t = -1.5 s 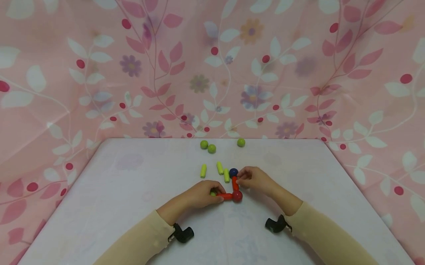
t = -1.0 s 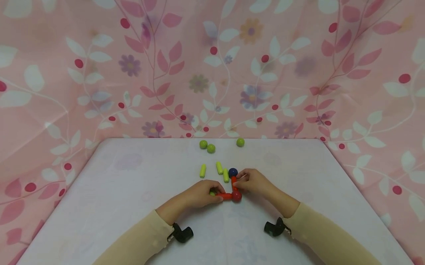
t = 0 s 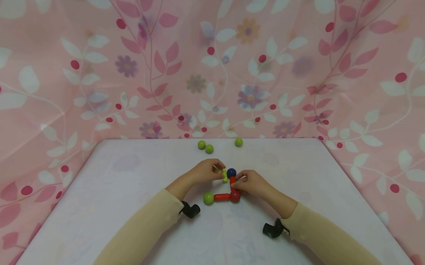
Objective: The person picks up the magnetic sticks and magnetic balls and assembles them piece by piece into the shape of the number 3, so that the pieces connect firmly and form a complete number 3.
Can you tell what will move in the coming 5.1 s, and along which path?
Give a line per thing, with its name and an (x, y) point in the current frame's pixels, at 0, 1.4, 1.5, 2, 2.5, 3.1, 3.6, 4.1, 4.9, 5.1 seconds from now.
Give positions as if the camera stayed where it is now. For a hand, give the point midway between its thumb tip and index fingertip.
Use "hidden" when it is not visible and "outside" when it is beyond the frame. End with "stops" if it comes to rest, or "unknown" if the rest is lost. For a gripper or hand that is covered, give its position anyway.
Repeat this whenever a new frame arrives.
yellow-green magnetic stick: (224, 175) (221, 165) (221, 164) (221, 160) (226, 160) (229, 160) stops
left hand: (224, 174) (223, 167) (223, 165) (222, 160) (226, 156) (227, 157) (227, 159) stops

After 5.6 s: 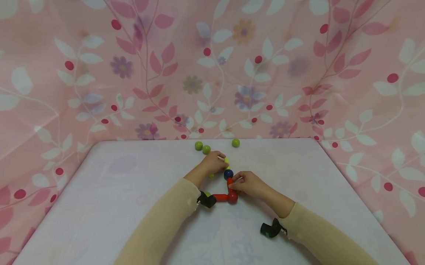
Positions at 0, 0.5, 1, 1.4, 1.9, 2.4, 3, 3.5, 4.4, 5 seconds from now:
green magnetic ball: (207, 149) (207, 149) (207, 149) (207, 149) (207, 149) (207, 149) (208, 147) (210, 144) (213, 150) (218, 154)
left hand: (226, 162) (226, 163) (225, 163) (225, 163) (219, 160) (210, 152) (206, 149) (212, 143) (213, 150) (218, 152)
right hand: (230, 186) (230, 186) (230, 177) (228, 175) stops

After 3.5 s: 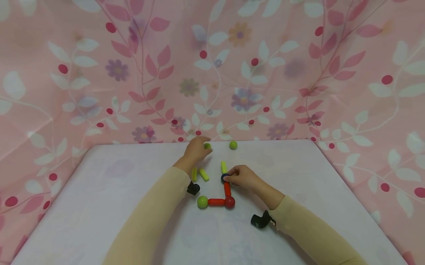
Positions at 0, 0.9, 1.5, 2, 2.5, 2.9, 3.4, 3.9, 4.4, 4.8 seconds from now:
green magnetic ball: (207, 146) (210, 152) (216, 156) (219, 157) (222, 159) stops
left hand: (209, 145) (210, 152) (215, 154) (218, 156) (220, 157) stops
right hand: (225, 179) (225, 179) (225, 179) (225, 179) (225, 179) (225, 179) (226, 179) (228, 168) (225, 161) (223, 160)

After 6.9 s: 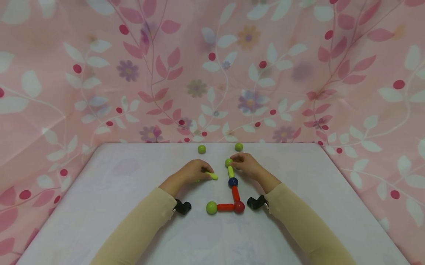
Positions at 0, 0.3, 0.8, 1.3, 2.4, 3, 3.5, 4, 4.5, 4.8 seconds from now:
yellow-green magnetic stick: (212, 175) (214, 169) (216, 162) (217, 163) stops
left hand: (211, 176) (212, 170) (215, 163) (217, 163) (217, 163) (216, 164) (210, 160) (204, 154) (202, 149) (203, 148)

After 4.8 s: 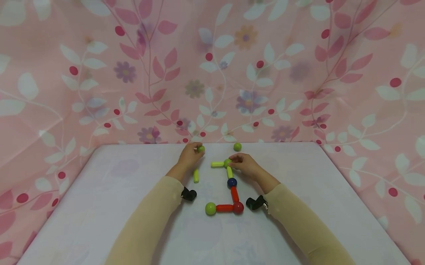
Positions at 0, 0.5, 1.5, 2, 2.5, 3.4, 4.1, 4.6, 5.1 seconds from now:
green magnetic ball: (201, 149) (200, 152) (203, 161) (204, 164) stops
left hand: (201, 148) (202, 152) (204, 162) (206, 164) (206, 164) (207, 164) (206, 164) (205, 164) (199, 165)

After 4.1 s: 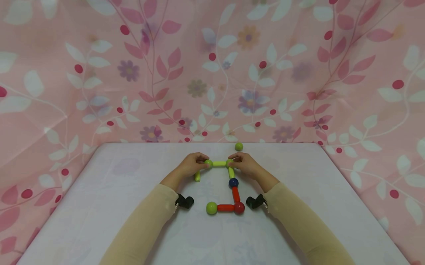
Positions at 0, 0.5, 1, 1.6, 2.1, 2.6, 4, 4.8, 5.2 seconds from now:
yellow-green magnetic stick: (198, 177) (198, 177) (198, 177) (198, 177) (198, 178) (199, 179) (217, 183) (222, 183) (222, 183)
left hand: (208, 163) (207, 163) (201, 164) (198, 174) (197, 177) (196, 180) (213, 185) (219, 185) (217, 186)
right hand: (227, 162) (227, 162) (227, 162) (228, 163) (232, 167) (233, 177) (232, 182) stops

